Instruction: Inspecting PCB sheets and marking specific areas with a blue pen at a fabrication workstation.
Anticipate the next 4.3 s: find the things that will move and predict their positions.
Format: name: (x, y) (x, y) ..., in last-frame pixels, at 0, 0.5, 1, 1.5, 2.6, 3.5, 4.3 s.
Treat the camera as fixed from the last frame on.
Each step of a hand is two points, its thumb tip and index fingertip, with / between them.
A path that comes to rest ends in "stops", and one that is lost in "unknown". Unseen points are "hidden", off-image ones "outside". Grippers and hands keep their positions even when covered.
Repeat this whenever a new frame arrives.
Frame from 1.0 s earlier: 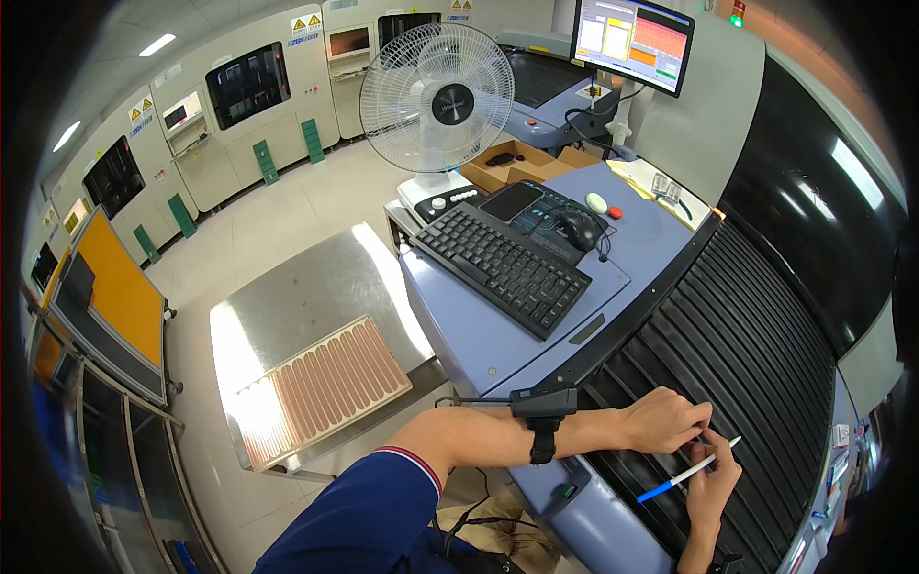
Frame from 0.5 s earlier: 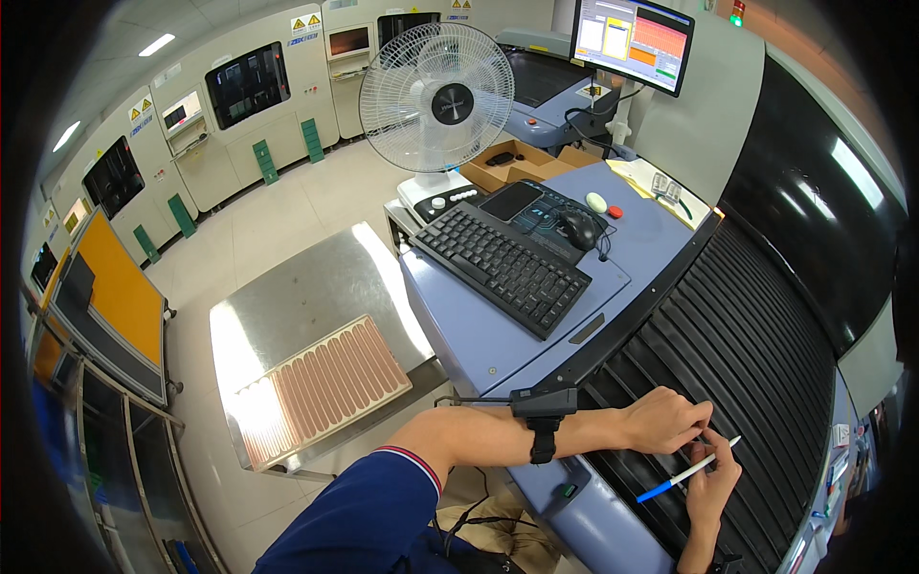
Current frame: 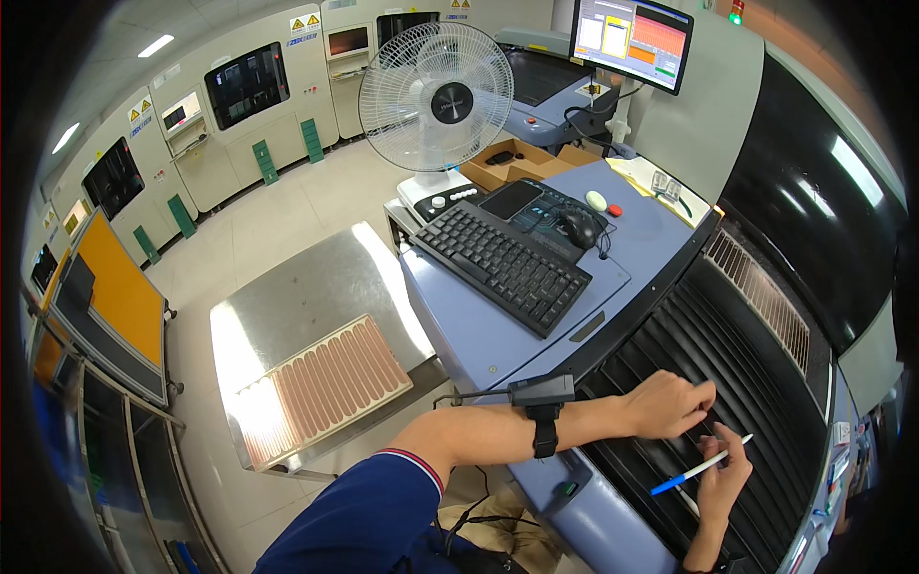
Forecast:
white pen with blue cap: (701, 466) (747, 454) (741, 451) (857, 450) (726, 484) (702, 469) (677, 453)
copper-patterned PCB sheet: (761, 294) (723, 376) (734, 380) (858, 363) (735, 386) (746, 402) (746, 402)
left hand: (702, 414)/(699, 403) (662, 374)/(660, 348) (699, 314)/(699, 302) (714, 365)/(715, 332) (660, 393)/(652, 350) (475, 266)/(460, 242) (683, 413)/(692, 404)
right hand: (713, 439)/(716, 426) (753, 437)/(760, 428) (738, 440)/(749, 426) (858, 424)/(858, 416) (725, 467)/(737, 459) (709, 458)/(719, 459) (686, 433)/(691, 418)

